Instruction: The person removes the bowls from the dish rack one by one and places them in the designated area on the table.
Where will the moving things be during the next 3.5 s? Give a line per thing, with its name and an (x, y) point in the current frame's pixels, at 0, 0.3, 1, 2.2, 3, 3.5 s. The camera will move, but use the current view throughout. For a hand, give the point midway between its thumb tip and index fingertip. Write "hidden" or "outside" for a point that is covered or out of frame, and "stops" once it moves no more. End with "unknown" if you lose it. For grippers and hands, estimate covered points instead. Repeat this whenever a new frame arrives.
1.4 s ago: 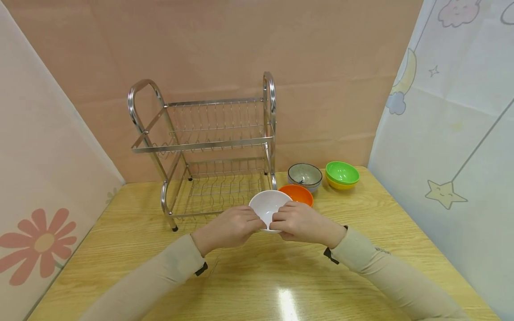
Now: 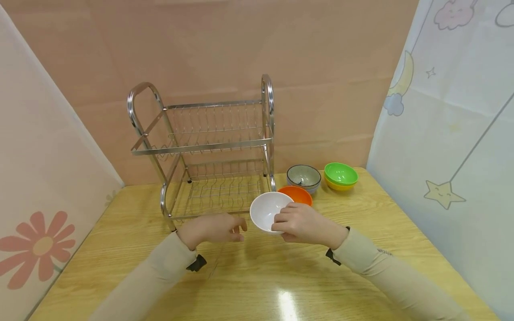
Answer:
white plastic bowl: (271, 212) (274, 212) (335, 178) (333, 200) stops
right hand: (284, 233) (287, 232) (335, 193) (334, 208) (331, 209) (329, 214)

